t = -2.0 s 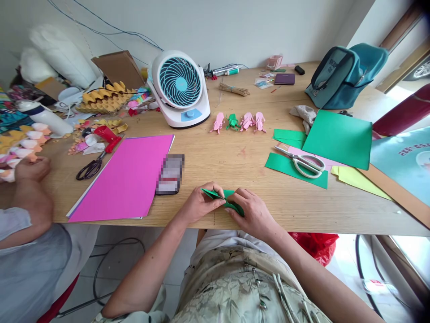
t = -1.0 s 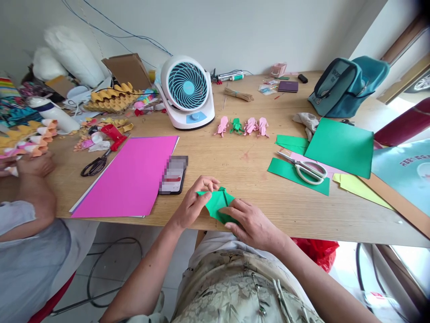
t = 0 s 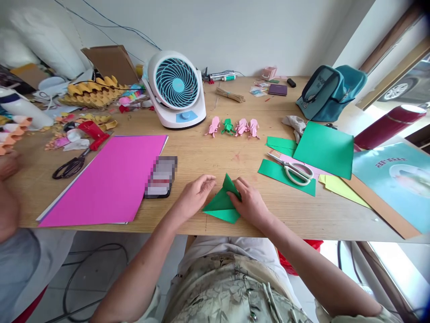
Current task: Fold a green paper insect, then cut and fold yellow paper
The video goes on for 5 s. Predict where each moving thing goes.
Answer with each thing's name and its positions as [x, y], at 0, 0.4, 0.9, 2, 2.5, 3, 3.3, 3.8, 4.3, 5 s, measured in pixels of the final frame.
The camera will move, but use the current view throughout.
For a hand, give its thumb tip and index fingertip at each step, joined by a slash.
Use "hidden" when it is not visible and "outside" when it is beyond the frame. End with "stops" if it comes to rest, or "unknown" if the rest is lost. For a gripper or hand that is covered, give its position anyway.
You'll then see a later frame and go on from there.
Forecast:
large green folded origami paper: [225, 203] [228, 196] [234, 195] [237, 201] [236, 208] [230, 208] [226, 210] [222, 207] [216, 207] [237, 215]
left hand: [217, 183]/[221, 182] [229, 208]/[234, 207] [228, 199]/[226, 186] [226, 197]/[228, 197] [227, 207]/[232, 209] [226, 218]/[232, 211] [224, 222]/[230, 215] [226, 222]/[231, 216] [226, 224]/[230, 219] [220, 212]/[227, 206]
right hand: [230, 191]/[231, 193] [232, 191]/[237, 194] [235, 181]/[238, 178] [246, 179]/[239, 182] [242, 187]/[232, 190] [233, 197]/[220, 198] [228, 200]/[221, 203] [220, 194]/[214, 196] [217, 200]/[212, 202] [243, 201]/[235, 203]

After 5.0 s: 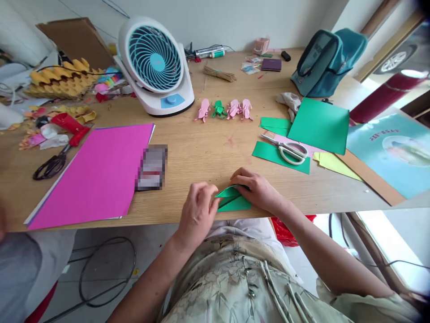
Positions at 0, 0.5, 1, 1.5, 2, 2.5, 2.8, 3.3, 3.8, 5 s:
large green folded origami paper: [232, 199] [238, 198] [238, 187] [237, 182] stops
left hand: [214, 198]/[221, 191] [222, 198]/[232, 201] unknown
right hand: [238, 185]/[229, 188] [236, 182]/[230, 186] [243, 192]/[239, 195] [244, 206]/[241, 204] [240, 204]/[242, 208] [241, 200]/[242, 205] [241, 201]/[243, 205] [242, 200]/[240, 205] [242, 200]/[241, 205] [246, 204]/[245, 208]

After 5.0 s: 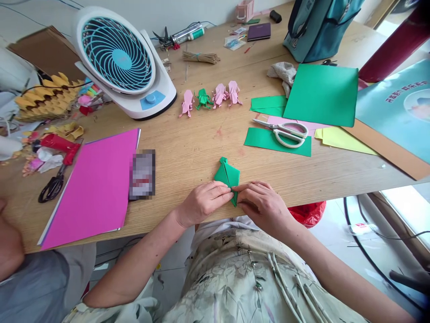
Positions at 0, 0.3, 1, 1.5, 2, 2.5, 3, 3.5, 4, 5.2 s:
large green folded origami paper: [228, 178] [228, 178] [229, 181] [227, 179] [227, 179] [228, 179] [225, 180] [224, 175] [223, 171] [234, 185]
left hand: [226, 200]/[235, 198] [227, 199]/[232, 200] [224, 194]/[230, 188] [227, 195]/[228, 188] [225, 192]/[228, 190] [225, 192]/[228, 191] [215, 177]/[224, 180] [240, 182]/[247, 164] [250, 186]/[253, 164] [251, 181]/[247, 154]
right hand: [240, 202]/[238, 207] [240, 204]/[232, 204] [241, 208]/[230, 200] [235, 205]/[232, 198] [236, 202]/[232, 197] [239, 200]/[233, 201] [240, 206]/[230, 204] [239, 207]/[229, 206] [238, 218]/[230, 205] [254, 191]/[245, 184]

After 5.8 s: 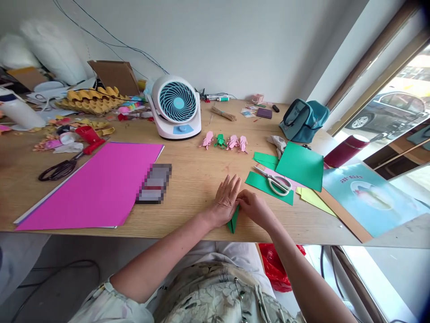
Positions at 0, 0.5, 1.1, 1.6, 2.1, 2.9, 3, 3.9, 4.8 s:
large green folded origami paper: [233, 214] [225, 177] [225, 187] [224, 188] [223, 182] [224, 176] [224, 175] [220, 188] [223, 195]
left hand: [237, 201]/[243, 180] [223, 168]/[220, 177] [224, 176]/[214, 184] [223, 176]/[214, 186] [219, 171]/[211, 183] [223, 174]/[216, 182] [222, 174]/[215, 182] [228, 178]/[228, 175] [225, 178]/[224, 182]
right hand: [239, 201]/[236, 202] [233, 170]/[231, 171] [228, 175]/[233, 186] [226, 177]/[238, 188] [227, 173]/[234, 187] [225, 176]/[230, 193] [223, 179]/[229, 194] [229, 173]/[230, 170] [226, 177]/[228, 177]

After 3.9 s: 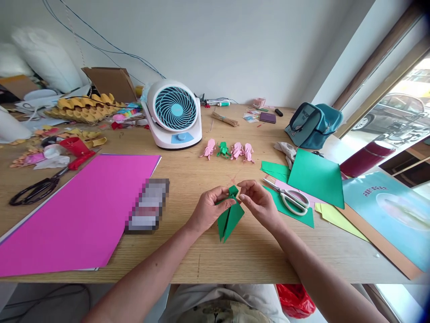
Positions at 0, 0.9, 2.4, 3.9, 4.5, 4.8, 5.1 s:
large green folded origami paper: [229, 214] [233, 224] [229, 215] [243, 208] [241, 211] [230, 201] [223, 196]
left hand: [238, 202]/[237, 196] [235, 201]/[233, 205] [233, 198]/[227, 200] [236, 213]/[243, 218] [236, 216]/[244, 215] [230, 204]/[230, 203] [223, 188]/[214, 188]
right hand: [239, 195]/[239, 190] [237, 201]/[238, 198] [228, 204]/[233, 211] [253, 197]/[238, 184] [235, 207]/[227, 191] [227, 213]/[222, 211] [229, 221]/[231, 231]

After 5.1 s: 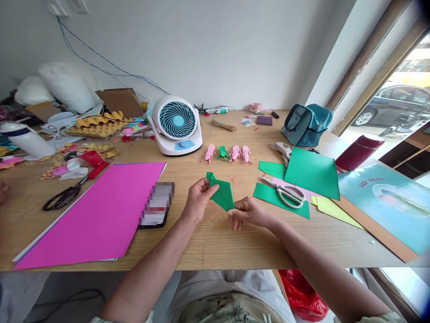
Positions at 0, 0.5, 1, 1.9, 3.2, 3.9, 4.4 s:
large green folded origami paper: [221, 192] [223, 198] [223, 203] [226, 207] [226, 210] [228, 205] [225, 204]
left hand: [220, 184]/[213, 186] [224, 188]/[220, 187] [225, 189]/[224, 188] [230, 193]/[230, 192] [230, 196]/[228, 196] [232, 196]/[232, 198] [232, 197]/[231, 193]
right hand: [227, 213]/[231, 223] [235, 204]/[226, 199] [234, 208]/[224, 201] [237, 202]/[229, 201] [231, 199]/[236, 202] [232, 196]/[238, 198] [235, 192]/[234, 200]

